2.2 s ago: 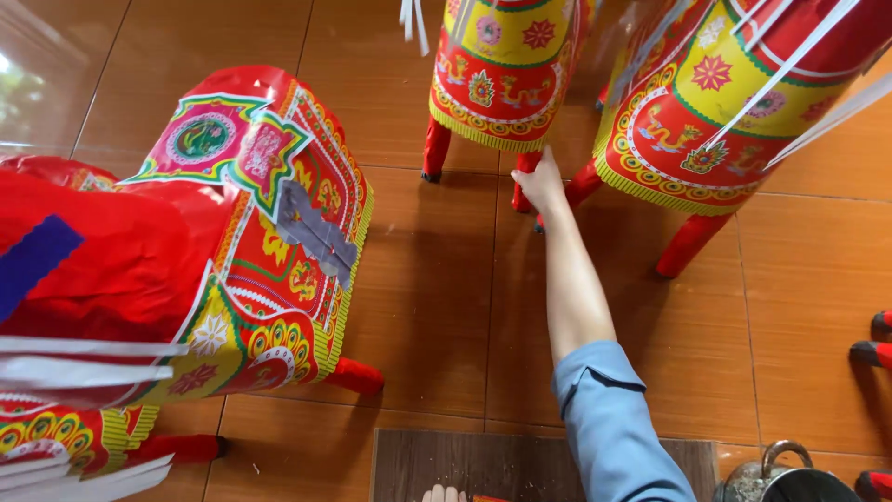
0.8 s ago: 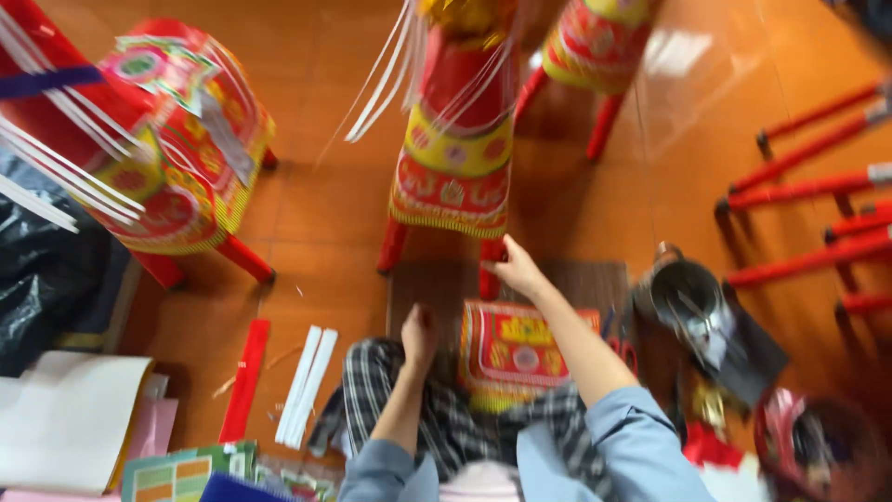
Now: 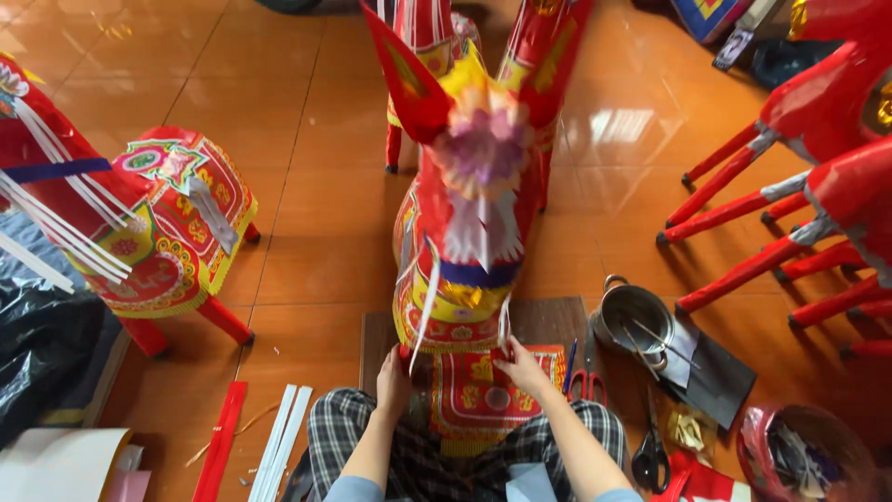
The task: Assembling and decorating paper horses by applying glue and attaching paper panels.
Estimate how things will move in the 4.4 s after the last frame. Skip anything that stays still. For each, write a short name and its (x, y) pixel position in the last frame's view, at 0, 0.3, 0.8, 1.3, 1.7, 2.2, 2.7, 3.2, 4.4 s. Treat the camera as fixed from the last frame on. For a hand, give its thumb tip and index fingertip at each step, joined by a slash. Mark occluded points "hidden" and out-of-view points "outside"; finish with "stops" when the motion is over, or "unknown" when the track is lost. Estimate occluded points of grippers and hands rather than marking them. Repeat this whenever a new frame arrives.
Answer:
decorated red paper horse: (457, 272) (460, 267) (456, 267) (461, 268) (461, 268) (461, 268) (461, 267) (471, 256) (471, 260)
long thin glue brush: (630, 343) (630, 343) (630, 343) (619, 347) (610, 350) (610, 236) (595, 217) (620, 202) (532, 243)
left hand: (414, 362)/(400, 341) (415, 357)/(400, 339) (409, 394)/(404, 386) (452, 449)/(451, 442) (456, 446)/(455, 441) (460, 440)/(460, 437) (402, 379)/(402, 371) (411, 373)/(400, 352) (412, 377)/(396, 353)
right hand: (487, 359)/(493, 333) (502, 364)/(512, 338) (615, 366)/(610, 368) (636, 372)/(630, 354) (616, 367)/(606, 364) (651, 292)/(639, 280) (658, 273)/(644, 259) (715, 273)/(699, 242) (669, 300)/(623, 257)

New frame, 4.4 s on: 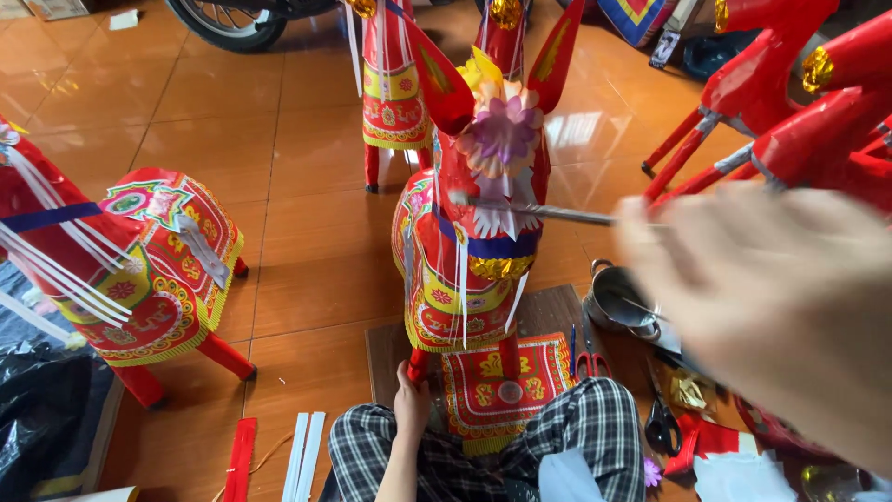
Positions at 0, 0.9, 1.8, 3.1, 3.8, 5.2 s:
long thin glue brush: (546, 212) (632, 316) stops
left hand: (424, 383)/(404, 362) (522, 424)/(521, 415) (639, 461)/(656, 465) (636, 459)/(651, 463) (630, 462)/(645, 467) (434, 345)/(435, 345)
right hand: (686, 220)/(645, 191) (648, 347)/(655, 332) outside outside outside (577, 336)/(576, 330)

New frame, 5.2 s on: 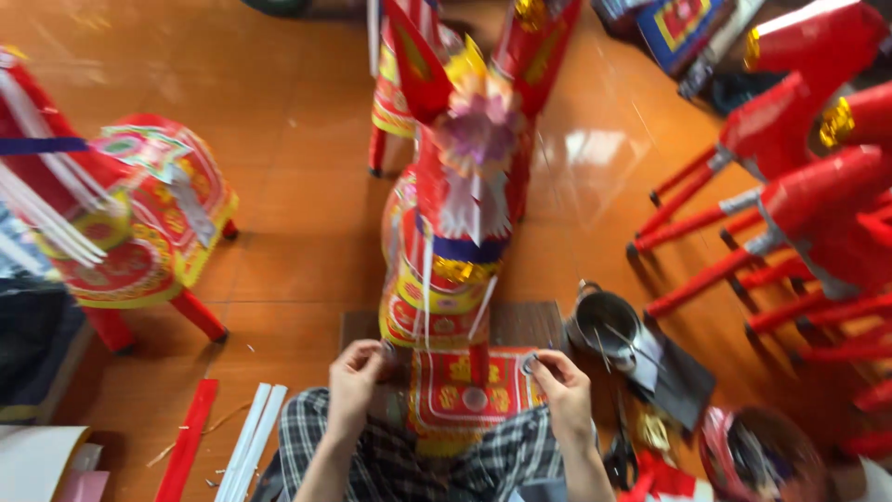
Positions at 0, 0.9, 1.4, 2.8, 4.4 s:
decorated red paper horse: (446, 265) (446, 265) (446, 265) (446, 265) (390, 208)
paper horse eye cutout: (386, 349) (437, 184) (433, 183) (434, 184) (454, 115)
paper horse eye cutout: (531, 364) (539, 305) (525, 187) (524, 188) hidden
left hand: (388, 349)/(389, 349) (436, 179)/(423, 179) (426, 183)/(424, 165) (420, 227)/(432, 171) (352, 328)/(337, 316)
right hand: (531, 363)/(532, 357) (541, 313)/(535, 309) (535, 187)/(544, 175) (535, 193)/(535, 167) (429, 310)/(429, 302)

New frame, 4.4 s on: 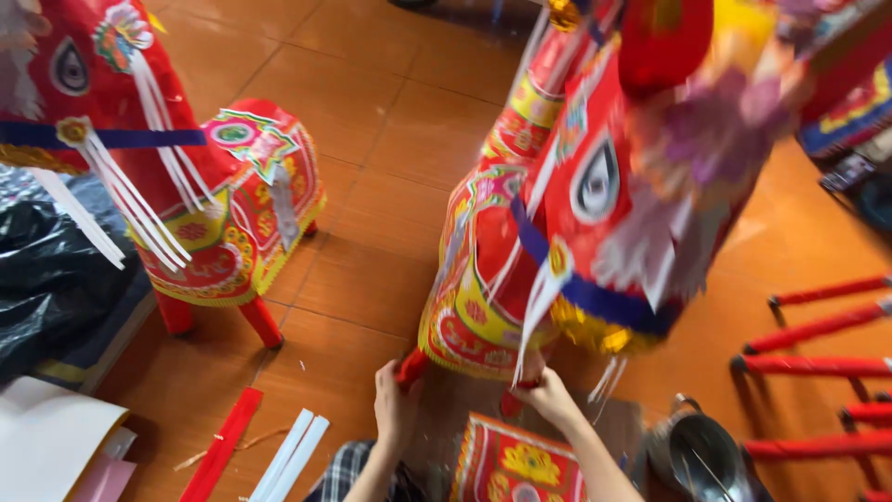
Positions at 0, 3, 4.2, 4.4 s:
decorated red paper horse: (502, 272) (451, 99) stops
decorated red paper horse: (223, 209) (259, 225) (305, 116) (338, 103)
left hand: (419, 384)/(406, 366) (348, 305)/(326, 301) (358, 162)/(351, 149) (352, 176)/(340, 168)
right hand: (508, 389)/(509, 379) (543, 493)/(537, 478) (427, 389)/(427, 381) (430, 384)/(429, 376)

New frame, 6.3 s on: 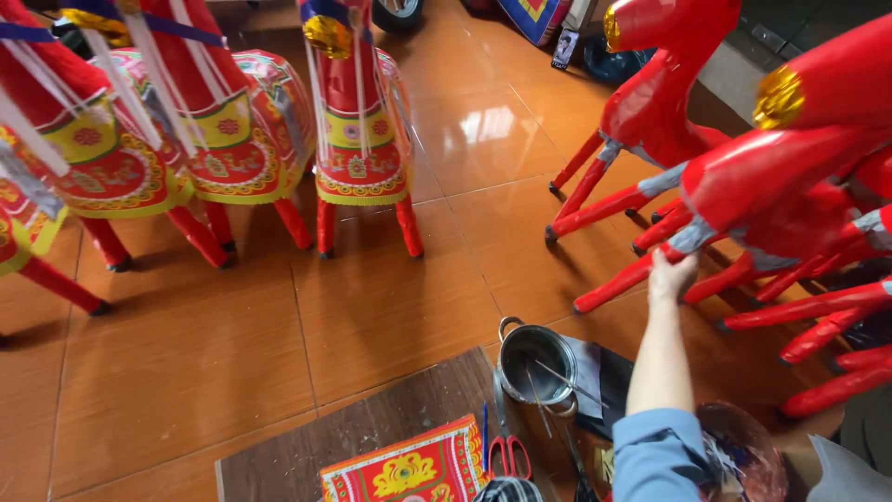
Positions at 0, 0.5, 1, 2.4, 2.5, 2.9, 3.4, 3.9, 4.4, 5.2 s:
plain red paper horse: (774, 188) (672, 252) (364, 383) (331, 417) (331, 417) (331, 417) (356, 403) (344, 406) (344, 411) (352, 416)
long thin glue brush: (538, 402) hidden hidden hidden (528, 415) (521, 414) outside outside outside outside
right hand: (660, 247)/(683, 241) (498, 349)/(527, 320) outside (546, 420)/(541, 414) (541, 434)/(533, 415) (526, 424)/(518, 419) outside outside outside outside

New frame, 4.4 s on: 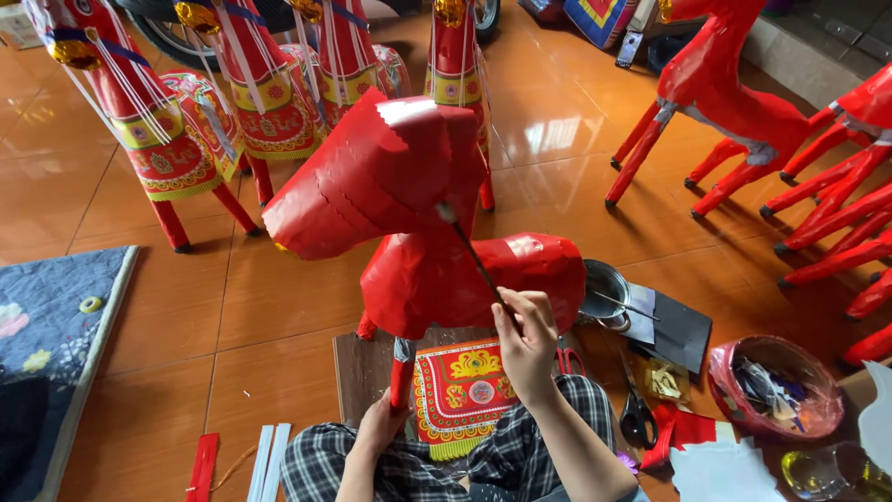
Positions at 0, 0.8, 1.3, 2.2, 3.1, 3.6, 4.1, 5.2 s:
plain red paper horse: (446, 272) (452, 276) (447, 276) (447, 279) (452, 279) (468, 266) (481, 245) (424, 223)
long thin glue brush: (478, 265) (470, 322) (579, 328) (435, 361) hidden hidden hidden (598, 314)
left hand: (412, 410)/(402, 399) (413, 412)/(402, 397) (412, 412)/(401, 407) (410, 415)/(399, 409) (409, 410)/(401, 401) (397, 397)/(399, 399) (408, 409)/(401, 402) (393, 361)/(378, 345)
right hand: (497, 309)/(500, 292) (487, 359)/(476, 365) (566, 363)/(568, 358) (450, 390)/(439, 387) (569, 346)/(561, 349) (577, 348)/(569, 340) (516, 353)/(523, 353) (506, 357)/(507, 349)

